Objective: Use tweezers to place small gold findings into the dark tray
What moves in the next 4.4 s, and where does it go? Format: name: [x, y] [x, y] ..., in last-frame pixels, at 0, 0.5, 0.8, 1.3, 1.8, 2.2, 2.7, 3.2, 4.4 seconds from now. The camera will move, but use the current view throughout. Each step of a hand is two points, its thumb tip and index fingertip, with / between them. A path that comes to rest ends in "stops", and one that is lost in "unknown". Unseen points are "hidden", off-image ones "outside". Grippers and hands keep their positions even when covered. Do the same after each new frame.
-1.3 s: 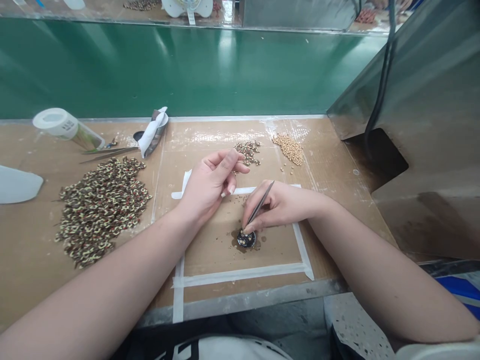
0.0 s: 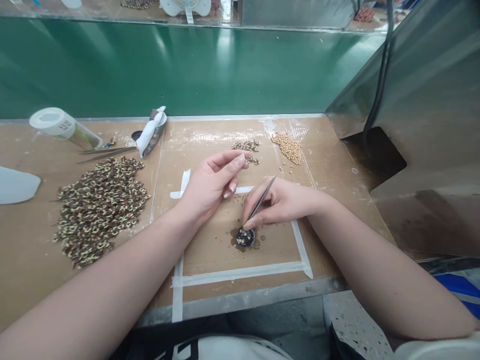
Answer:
metal tweezers: [259, 203] [294, 142] [307, 130] [307, 132] [292, 142] [303, 132] [308, 124] [295, 133] [278, 144]
small gold finding: [247, 157] [245, 156] [246, 157] [250, 161] [249, 161] [234, 153] [240, 154] [253, 172] [248, 171]
left hand: [249, 156]/[251, 155] [246, 155]/[248, 153] [249, 157]/[249, 153] [250, 161]/[247, 156] [251, 161]/[250, 159] [234, 149]/[238, 157] [240, 154]/[246, 150] [253, 174]/[253, 174] [252, 168]/[240, 159]
right hand: [248, 238]/[243, 230] [287, 140]/[282, 155] [322, 118]/[310, 134] [304, 126]/[295, 144] [268, 147]/[267, 151] [292, 125]/[291, 147] [322, 112]/[313, 128] [278, 132]/[277, 151] [250, 152]/[256, 164]

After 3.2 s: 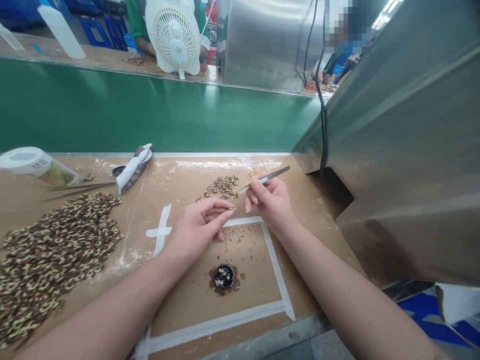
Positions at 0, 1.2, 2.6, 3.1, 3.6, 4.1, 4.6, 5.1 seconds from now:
metal tweezers: [265, 179] [253, 186] [254, 188] [253, 188] [248, 189] [266, 173] [291, 160] [269, 170]
small gold finding: [233, 209] [229, 208] [230, 207] [227, 208] [223, 208] [225, 202] hidden hidden
left hand: [234, 211]/[234, 211] [233, 206]/[222, 196] [231, 206]/[219, 196] [231, 207]/[220, 196] [223, 202]/[217, 195] [228, 204]/[222, 198] [220, 210]/[226, 210] [224, 208]/[231, 203]
right hand: [251, 178]/[253, 191] [230, 193]/[236, 202] [229, 193]/[235, 202] [228, 195]/[237, 204] [224, 192]/[234, 201] [255, 168]/[244, 177] [277, 155]/[276, 165] [261, 179]/[255, 182]

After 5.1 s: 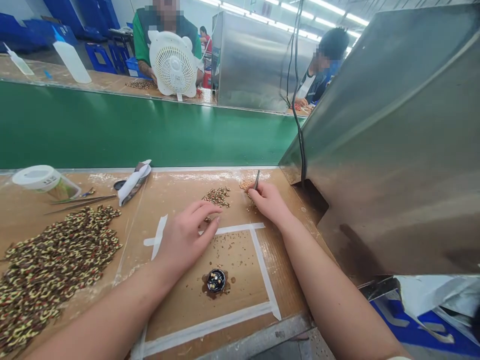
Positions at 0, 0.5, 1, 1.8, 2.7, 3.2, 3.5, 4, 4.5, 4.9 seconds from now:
metal tweezers: [257, 183] [253, 188] [244, 222] [241, 195] [245, 198] [248, 198] [241, 205] [235, 239] [226, 254] [223, 253]
small gold finding: hidden hidden [215, 210] [212, 209] [215, 211] [204, 207] hidden hidden hidden hidden
left hand: [216, 217]/[223, 213] [222, 219]/[224, 223] [218, 208]/[216, 222] [211, 207]/[210, 218] [218, 209]/[217, 219] [209, 201]/[218, 213] [141, 210]/[138, 212] [116, 218]/[117, 217] [132, 218]/[132, 215] [198, 200]/[194, 202]
right hand: [250, 191]/[245, 194] [245, 190]/[237, 191] [225, 222]/[210, 215] [242, 191]/[235, 198] [237, 196]/[237, 201] [243, 194]/[239, 202] [241, 200]/[234, 210] [232, 240]/[230, 241] [220, 263]/[224, 261] [218, 267]/[220, 264]

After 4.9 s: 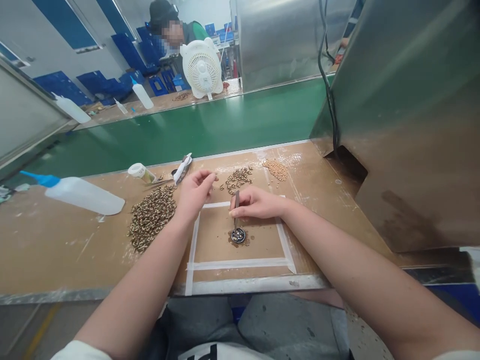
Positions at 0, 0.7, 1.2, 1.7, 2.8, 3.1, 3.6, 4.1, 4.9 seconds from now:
metal tweezers: [236, 210] [236, 209] [257, 167] [243, 185] [255, 167] [240, 186] [248, 175] [257, 166] [256, 168]
small gold finding: [215, 175] [223, 174] [236, 184] [225, 176] [234, 182] [225, 177] [228, 178] [238, 186] [239, 186]
left hand: [217, 173]/[217, 176] [225, 173]/[225, 171] [236, 184]/[235, 177] [226, 176]/[220, 170] [235, 182]/[231, 175] [227, 176]/[221, 171] [230, 178]/[224, 172] [238, 184]/[235, 178] [239, 185]/[235, 179]
right hand: [230, 217]/[235, 218] [230, 216]/[237, 219] [254, 159]/[255, 171] [235, 186]/[242, 193] [249, 161]/[252, 171] [232, 187]/[238, 193] [241, 170]/[246, 178] [248, 161]/[253, 172] [246, 162]/[250, 174]

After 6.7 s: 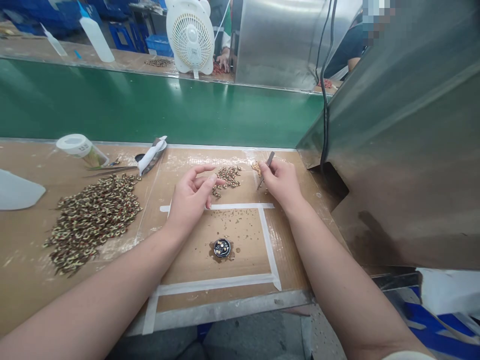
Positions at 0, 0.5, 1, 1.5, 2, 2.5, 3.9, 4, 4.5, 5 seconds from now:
metal tweezers: [265, 171] [255, 177] [261, 170] [259, 168] [255, 171] [252, 174] [250, 177] [248, 181] [231, 216] [228, 222]
small gold finding: [217, 176] [225, 182] [222, 179] [224, 186] [224, 187] [227, 194] hidden hidden hidden hidden
left hand: [218, 174]/[216, 169] [225, 179]/[229, 191] [221, 176]/[225, 183] [225, 185]/[223, 194] [225, 187]/[225, 200] [227, 195]/[227, 206] [129, 172]/[129, 174] [132, 179]/[132, 180] [138, 182]/[135, 180] [137, 184]/[140, 175]
right hand: [260, 162]/[272, 178] [244, 176]/[242, 187] [259, 164]/[249, 173] [264, 158]/[249, 169] [261, 160]/[245, 172] [257, 160]/[242, 176] [251, 166]/[240, 180] [247, 170]/[238, 185] [224, 218]/[228, 224] [221, 225]/[225, 230]

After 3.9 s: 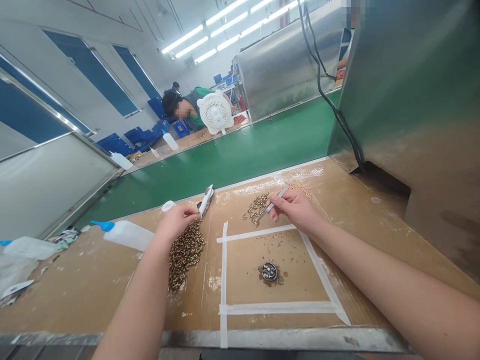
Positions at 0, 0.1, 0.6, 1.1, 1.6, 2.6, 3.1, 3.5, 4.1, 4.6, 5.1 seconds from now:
metal tweezers: [273, 203] [272, 207] [267, 239] [266, 244] [268, 237] [269, 241] [267, 240] [276, 206] [270, 222] [267, 222] [287, 187]
small gold finding: hidden hidden hidden hidden [216, 207] [258, 211] [259, 212] [259, 212] [253, 208] stops
left hand: [197, 216]/[198, 218] [200, 220]/[200, 221] [203, 221]/[201, 220] [203, 223]/[203, 217] [216, 210]/[215, 209] [260, 213]/[255, 211] [262, 214]/[257, 212] [260, 212]/[256, 209] [253, 210]/[248, 207] [252, 208]/[247, 206] [257, 210]/[252, 205]
right hand: [269, 196]/[268, 207] [266, 200]/[266, 211] [259, 241]/[267, 246] [260, 247]/[266, 252] [261, 242]/[269, 247] [261, 250]/[271, 254] [261, 254]/[270, 258] [268, 200]/[275, 212] [260, 225]/[266, 232] [257, 225]/[264, 232] [287, 170]/[295, 186]

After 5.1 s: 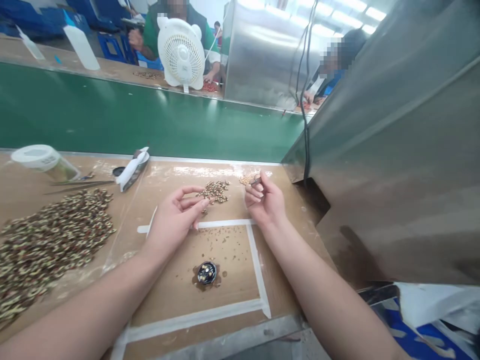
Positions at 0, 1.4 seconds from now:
right hand: [263, 163]/[262, 183] [238, 181]/[237, 198]

